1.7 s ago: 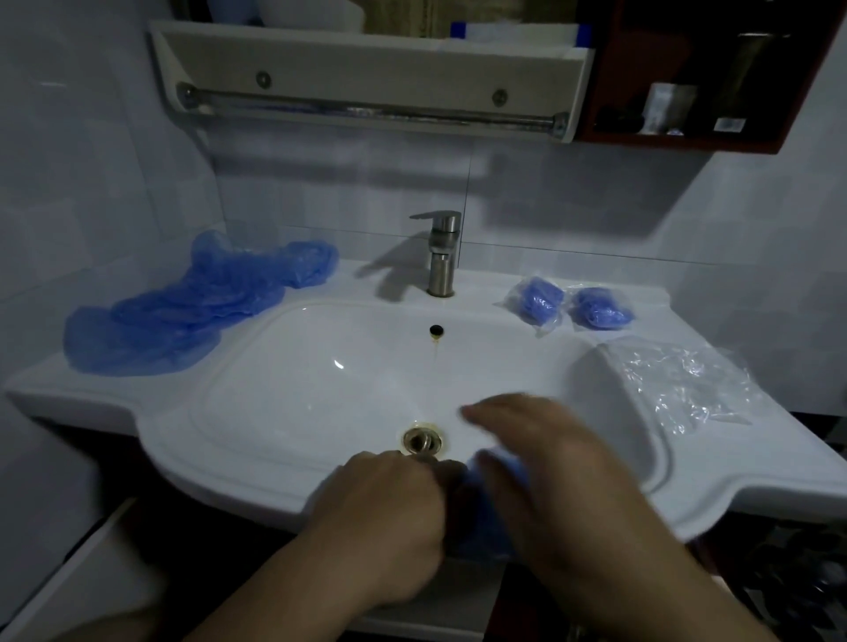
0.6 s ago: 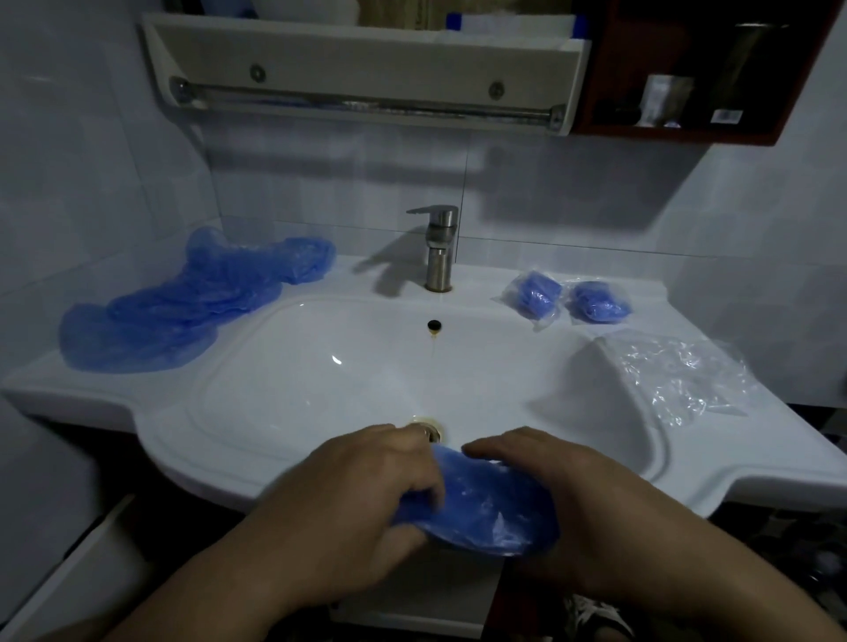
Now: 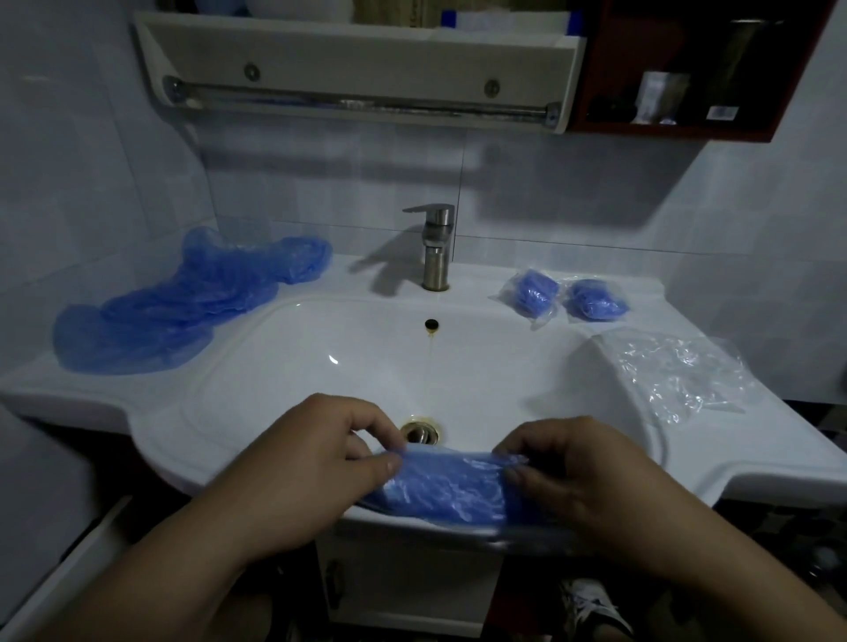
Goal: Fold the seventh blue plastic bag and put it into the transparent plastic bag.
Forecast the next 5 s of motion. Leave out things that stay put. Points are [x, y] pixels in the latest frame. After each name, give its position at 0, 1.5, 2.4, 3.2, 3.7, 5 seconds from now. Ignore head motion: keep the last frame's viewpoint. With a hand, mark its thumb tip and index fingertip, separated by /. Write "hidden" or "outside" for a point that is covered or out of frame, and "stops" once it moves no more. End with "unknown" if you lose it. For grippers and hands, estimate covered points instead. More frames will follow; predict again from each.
blue plastic bag: [447, 487] [436, 491] [448, 488] [403, 488] [432, 515] [448, 458]
left hand: [407, 451]/[406, 452] [455, 522]/[447, 467] [427, 456]/[404, 465] [360, 425]/[378, 411] [435, 478]/[455, 489] [454, 502]/[455, 512]
right hand: [499, 468]/[494, 483] [441, 547]/[424, 432] [494, 470]/[463, 450] [453, 500]/[416, 465] [479, 500]/[439, 477] [451, 505]/[458, 517]

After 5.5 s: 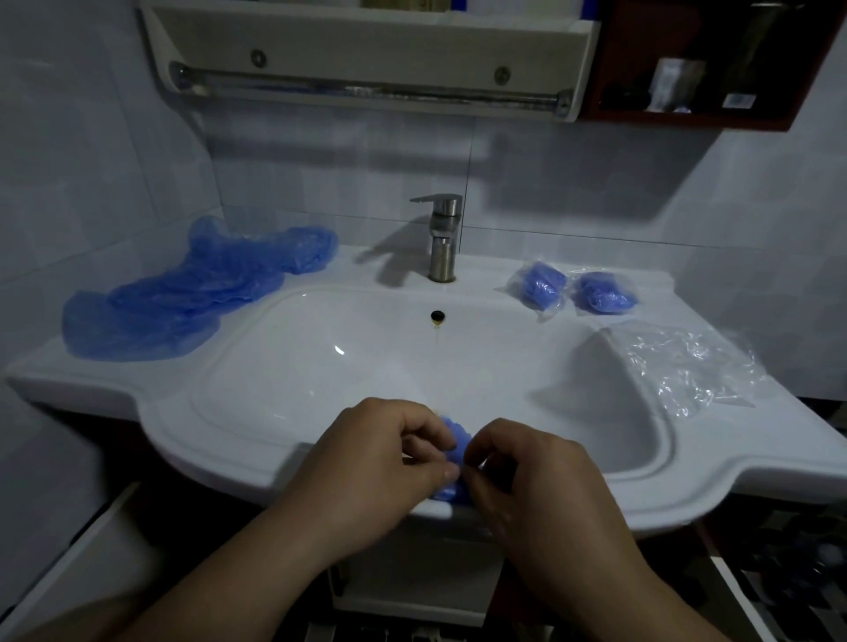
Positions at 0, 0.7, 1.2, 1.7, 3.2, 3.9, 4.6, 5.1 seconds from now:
blue plastic bag: [455, 463] [457, 465] [459, 470] [458, 458] [452, 469] [455, 478] [477, 449] [712, 354]
left hand: [458, 463]/[460, 450] [441, 467]/[471, 449] [453, 460]/[470, 455] [477, 545]/[470, 485] [443, 458]/[440, 460] [449, 465]/[441, 478] [468, 438]/[480, 438] [496, 401]/[511, 387]
right hand: [453, 457]/[463, 467] [476, 482]/[471, 487] [455, 468]/[483, 475] [469, 517]/[467, 502] [456, 470]/[455, 479] [465, 462]/[479, 495] [463, 443]/[454, 446] [718, 346]/[715, 362]

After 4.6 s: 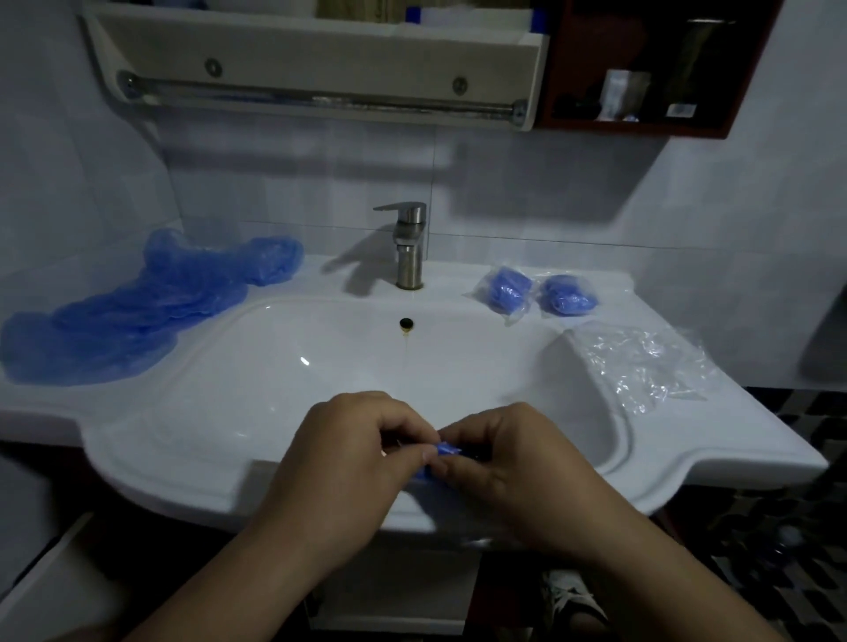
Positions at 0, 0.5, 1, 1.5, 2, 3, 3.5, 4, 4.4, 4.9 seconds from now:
blue plastic bag: [438, 458] [672, 350] [678, 370] [647, 366] [496, 386] [409, 436] [458, 415] [440, 376] [422, 389] [407, 380]
transparent plastic bag: [646, 369] [644, 369] [628, 368] [593, 361] [430, 377] [385, 373] [398, 363] [435, 382] [424, 392] [430, 395]
left hand: [430, 446]/[440, 447] [456, 408]/[469, 393] [452, 411]/[465, 395] [442, 402]/[450, 395] [401, 393]/[402, 390] [412, 394]/[423, 393] [456, 412]/[459, 416] [391, 337]/[351, 312] [408, 375]/[402, 357] [459, 415]/[433, 373]
right hand: [423, 452]/[415, 456] [669, 344]/[667, 359] [686, 371]/[695, 402] [649, 360]/[648, 383] [498, 376]/[492, 378] [421, 432]/[399, 425] [430, 418]/[424, 408] [446, 377]/[434, 371] [437, 398]/[414, 389] [434, 402]/[422, 410]

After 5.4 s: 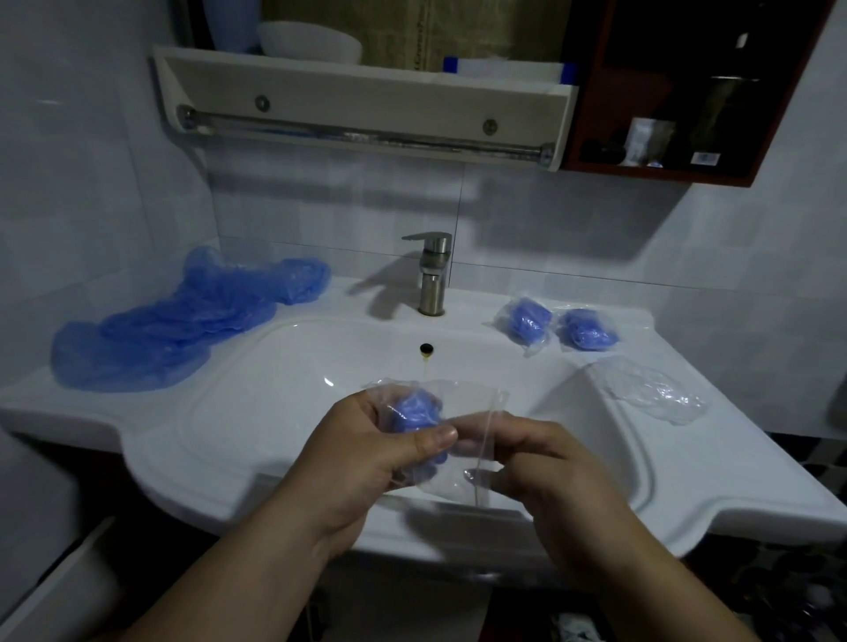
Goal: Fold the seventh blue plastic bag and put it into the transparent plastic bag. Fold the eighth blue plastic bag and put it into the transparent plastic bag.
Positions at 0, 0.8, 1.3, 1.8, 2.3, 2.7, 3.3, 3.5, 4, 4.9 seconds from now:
blue plastic bag: [418, 421] [447, 441] [440, 418] [415, 421] [535, 422] [710, 453] stops
transparent plastic bag: [443, 437] [471, 435] [472, 428] [460, 420] [555, 402] [701, 426] [703, 440] stops
blue plastic bag: [218, 285] [218, 285] [218, 285] [218, 285] [218, 285] [218, 285] [218, 285] [218, 285] [217, 292] [440, 351]
left hand: [449, 436]/[443, 408] [431, 397]/[420, 368] [443, 431]/[442, 396] [435, 418]/[427, 401] [509, 419]/[492, 419] [504, 435]/[488, 404] [362, 385]/[353, 366] [215, 365]/[204, 341] [224, 331]/[206, 340] [343, 375]/[354, 350]
right hand: [498, 490]/[437, 435] [491, 443]/[441, 428] [470, 445]/[450, 423] [493, 441]/[485, 424] [540, 427]/[539, 423] [736, 425]/[721, 442] [402, 426]/[399, 386] [336, 427]/[337, 385] [348, 433]/[345, 407] [451, 353]/[432, 334]

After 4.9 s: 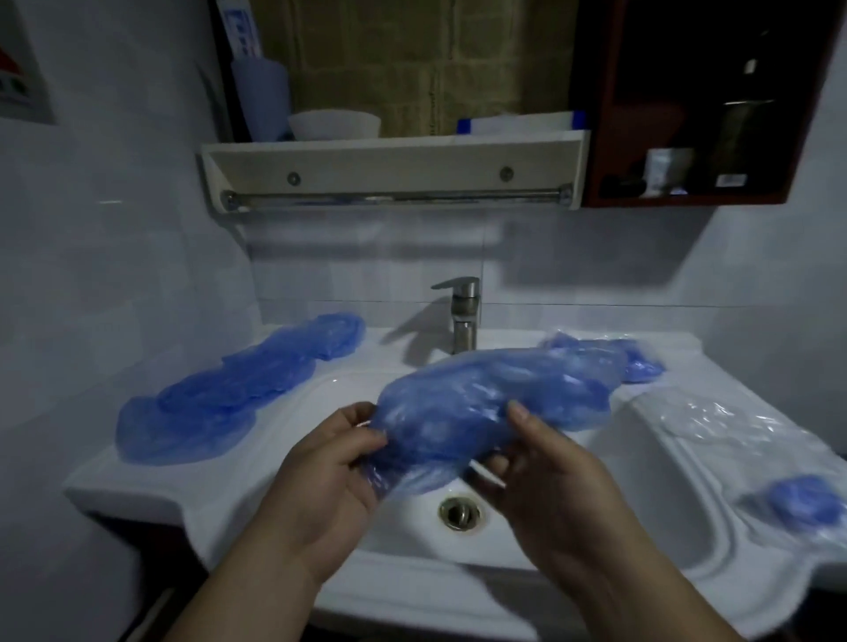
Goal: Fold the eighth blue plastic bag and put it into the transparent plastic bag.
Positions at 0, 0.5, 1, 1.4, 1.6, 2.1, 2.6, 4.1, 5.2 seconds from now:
blue plastic bag: [483, 404] [481, 469] [470, 482] [475, 478] [462, 473] [468, 492] [459, 528] [511, 552] [509, 563]
left hand: [390, 438]/[399, 411] [456, 449]/[451, 442] [365, 402]/[405, 431] [423, 435]/[435, 438] [399, 421]/[408, 425] [372, 423]/[406, 421] [388, 411]/[396, 424] outside/[484, 590] [443, 506]/[431, 490]
right hand: [498, 411]/[474, 390] [475, 446]/[466, 444] [498, 432]/[497, 436] [531, 416]/[508, 413] [502, 489]/[485, 417] [525, 490]/[495, 417] [533, 505]/[476, 463] [559, 535]/[544, 509] [590, 548]/[568, 492]

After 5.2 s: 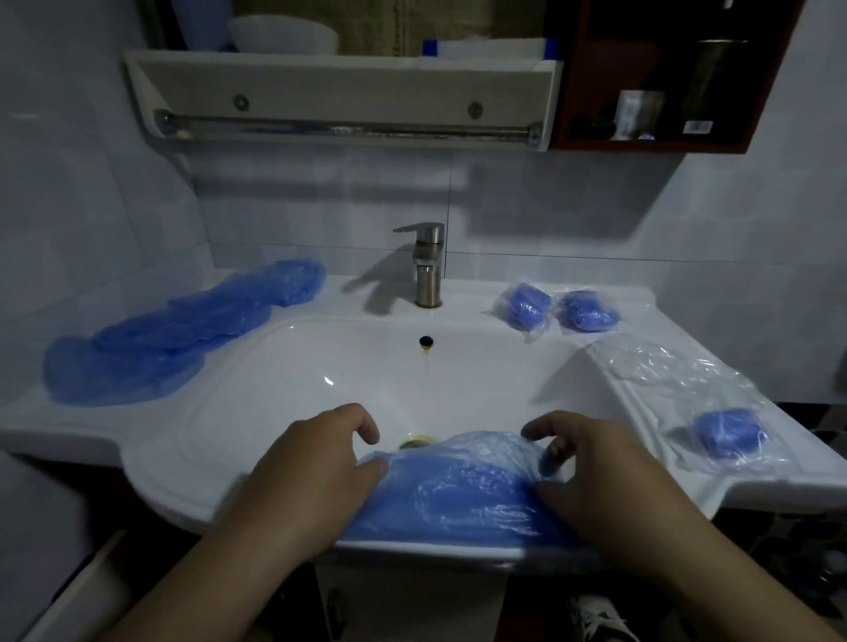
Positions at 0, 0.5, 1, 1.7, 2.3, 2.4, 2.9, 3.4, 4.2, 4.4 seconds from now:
blue plastic bag: [457, 492] [458, 496] [418, 497] [471, 517] [464, 508] [461, 508] [458, 505] [425, 512] [469, 519] [468, 516]
left hand: [393, 441]/[383, 426] [406, 459]/[398, 423] [463, 491]/[469, 430] [456, 583]/[457, 457] [421, 515]/[422, 504] [410, 494]/[416, 492] [409, 464]/[393, 471] [398, 455]/[385, 454] [446, 557]/[448, 504] [446, 523]/[441, 517]
right hand: [532, 475]/[516, 425] [399, 482]/[389, 460] [418, 517]/[420, 504] [505, 563]/[465, 478] [505, 530]/[502, 513] [513, 509]/[505, 506] [531, 467]/[502, 434] [447, 549]/[426, 455] [498, 560]/[476, 495] [494, 540]/[479, 513]

